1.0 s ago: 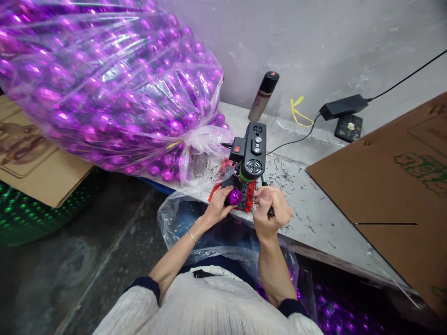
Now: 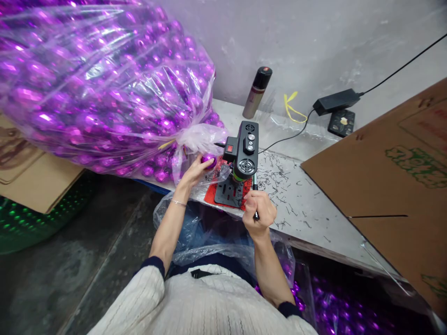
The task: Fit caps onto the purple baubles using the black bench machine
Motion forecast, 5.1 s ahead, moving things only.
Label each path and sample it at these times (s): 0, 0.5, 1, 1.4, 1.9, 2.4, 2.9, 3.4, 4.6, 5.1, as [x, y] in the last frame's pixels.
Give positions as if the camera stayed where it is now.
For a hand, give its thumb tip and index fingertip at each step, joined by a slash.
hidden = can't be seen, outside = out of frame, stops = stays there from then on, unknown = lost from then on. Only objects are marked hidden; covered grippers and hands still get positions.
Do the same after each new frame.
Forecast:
black machine lever handle: [256, 208] [260, 207] [258, 208] [257, 209] [252, 209] [246, 210] [259, 206] [255, 209] [258, 208] [260, 208]
purple bauble: [208, 161] [222, 189] [229, 187] [233, 186] [233, 187] [233, 185] [232, 207] hidden hidden hidden
left hand: [213, 158]/[211, 152] [230, 195]/[220, 179] [234, 194]/[230, 178] [237, 195]/[231, 177] [238, 196]/[231, 178] [237, 194]/[230, 177] [235, 224]/[233, 199] [196, 159]/[191, 144] [219, 183]/[218, 175] [218, 185]/[219, 182]
right hand: [251, 198]/[244, 207] [252, 195]/[247, 204] [251, 198]/[245, 203] [251, 199]/[245, 205] [247, 208]/[241, 209] [243, 207]/[238, 209] [254, 194]/[246, 201] [248, 198]/[243, 206] [251, 197]/[245, 205] [253, 196]/[247, 204]

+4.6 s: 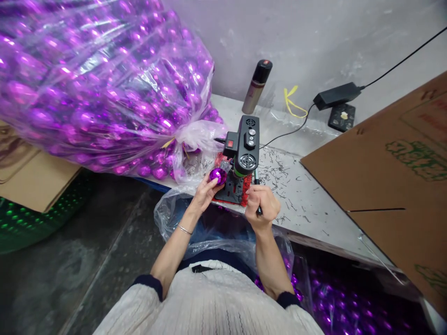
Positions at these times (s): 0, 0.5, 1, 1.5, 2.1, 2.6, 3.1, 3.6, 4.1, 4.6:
black machine lever handle: [258, 204] [261, 203] [260, 202] [260, 195] [260, 195] [260, 195] [260, 195] [260, 195] [261, 200] [252, 205]
purple bauble: [217, 177] [218, 182] [220, 181] [216, 187] [320, 276] hidden hidden hidden hidden hidden
purple bauble: hidden hidden [188, 162] [188, 162] [188, 162] [193, 158] [216, 184] [222, 179] [232, 182] [232, 182]
left hand: [218, 180]/[218, 171] [218, 182]/[218, 178] [218, 181]/[217, 174] [210, 184]/[220, 184] [241, 211]/[240, 204] [194, 165]/[190, 151] [213, 180]/[214, 178] [224, 179]/[217, 173] [237, 192]/[230, 176] [237, 193]/[231, 175]
right hand: [252, 193]/[245, 201] [253, 192]/[247, 199] [253, 191]/[247, 198] [240, 199]/[259, 185] [310, 268]/[328, 269] [290, 266]/[289, 257] [315, 247]/[320, 239] [249, 203]/[278, 191] [250, 197]/[255, 183] [247, 199]/[240, 199]

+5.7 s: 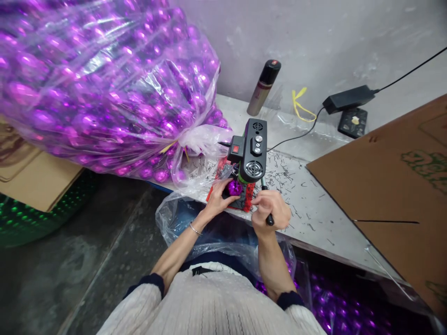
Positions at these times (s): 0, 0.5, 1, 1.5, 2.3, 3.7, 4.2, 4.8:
black machine lever handle: [268, 210] [259, 213] [258, 212] [259, 213] [262, 213] [254, 213] [254, 213] [267, 211]
purple bauble: [235, 188] [224, 231] hidden hidden hidden hidden hidden hidden
purple bauble: hidden hidden hidden [214, 192] [228, 184] [234, 187] [234, 187] [229, 197]
left hand: [239, 197]/[233, 178] [224, 213]/[229, 205] [208, 152]/[208, 148] [211, 189]/[212, 187] [233, 191]/[223, 178] [239, 198]/[232, 179] [237, 195]/[232, 177] [233, 209]/[227, 188]
right hand: [259, 199]/[250, 203] [253, 204]/[244, 207] [252, 203]/[244, 209] [253, 202]/[245, 207] [254, 203]/[246, 206] [251, 212]/[243, 209] [250, 211]/[241, 207] [260, 195]/[250, 202]

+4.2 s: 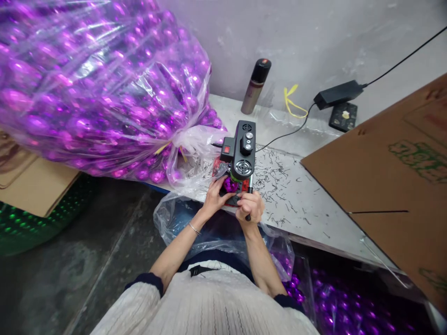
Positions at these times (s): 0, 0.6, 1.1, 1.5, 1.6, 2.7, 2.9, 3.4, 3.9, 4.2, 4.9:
black machine lever handle: [249, 208] [260, 205] [255, 207] [253, 207] [253, 207] [256, 207] [255, 207] [263, 202] [261, 204] [260, 206] [250, 208]
purple bauble: [231, 185] [226, 195] hidden hidden hidden hidden hidden hidden hidden hidden hidden
purple bauble: hidden hidden hidden hidden hidden [212, 187] [208, 188] [214, 186] [227, 183] [231, 185] [231, 185]
left hand: [234, 193]/[228, 176] [230, 207]/[224, 186] [196, 178]/[202, 170] [191, 151]/[194, 144] [192, 151]/[194, 143] [216, 191]/[211, 180] [212, 192]/[208, 181] [215, 187]/[209, 176] [232, 190]/[225, 176] [238, 193]/[229, 176] [237, 193]/[229, 176]
right hand: [245, 207]/[237, 204] [253, 190]/[244, 198] [249, 195]/[241, 201] [247, 197]/[240, 203] [247, 197]/[240, 203] [249, 196]/[241, 200] [248, 196]/[241, 201] [255, 186]/[247, 195] [252, 190]/[246, 199] [251, 194]/[245, 199] [246, 205]/[238, 204]

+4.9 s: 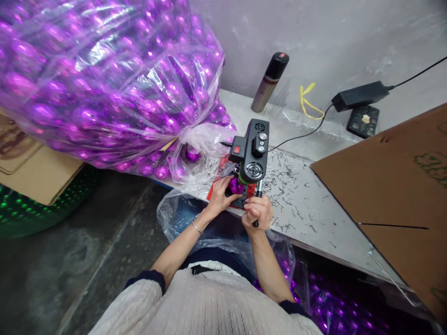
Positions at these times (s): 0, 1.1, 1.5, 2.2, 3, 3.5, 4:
black machine lever handle: [256, 213] [263, 213] [260, 213] [270, 210] [264, 214] [257, 213] [255, 213]
purple bauble: [236, 185] [233, 213] hidden hidden hidden hidden hidden
purple bauble: [192, 154] [192, 154] [190, 153] [226, 186] [237, 187] stops
left hand: [241, 194]/[235, 177] [234, 230]/[235, 209] [198, 152]/[188, 146] [231, 190]/[223, 176] [241, 193]/[236, 176] stops
right hand: [253, 210]/[244, 207] [258, 201]/[249, 207] [255, 202]/[247, 209] [264, 195]/[254, 202] [257, 204]/[249, 206] [251, 211]/[244, 208] [249, 211]/[242, 207]

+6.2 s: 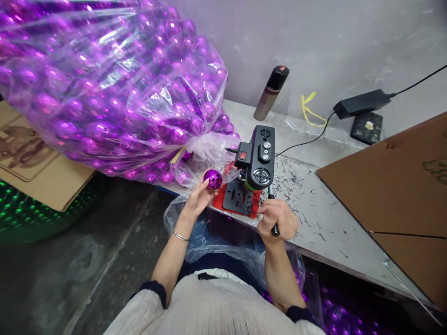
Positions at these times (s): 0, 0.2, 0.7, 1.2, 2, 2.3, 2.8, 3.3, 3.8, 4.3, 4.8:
black machine lever handle: [274, 220] [276, 220] [281, 217] [280, 219] [264, 222] [262, 220] [278, 218] [268, 221] stops
purple bauble: [212, 180] [222, 188] [227, 190] [241, 193] [242, 191] [242, 193] [240, 199] [229, 248] hidden hidden hidden
purple bauble: hidden hidden hidden hidden hidden hidden hidden hidden [198, 158] [222, 191] [238, 192]
left hand: [210, 177]/[214, 170] [217, 184]/[220, 179] [230, 190]/[226, 179] [244, 203]/[240, 185] [245, 204]/[240, 184] [245, 203]/[239, 184] [242, 206]/[237, 187] [201, 171]/[200, 162] [202, 162]/[197, 151] [221, 191]/[221, 181] [244, 200]/[237, 183]
right hand: [266, 208]/[257, 213] [269, 207]/[260, 212] [273, 202]/[263, 209] [272, 204]/[263, 210] [260, 219]/[251, 215] [259, 219]/[250, 215] [269, 206]/[260, 211] [264, 210]/[255, 218] stops

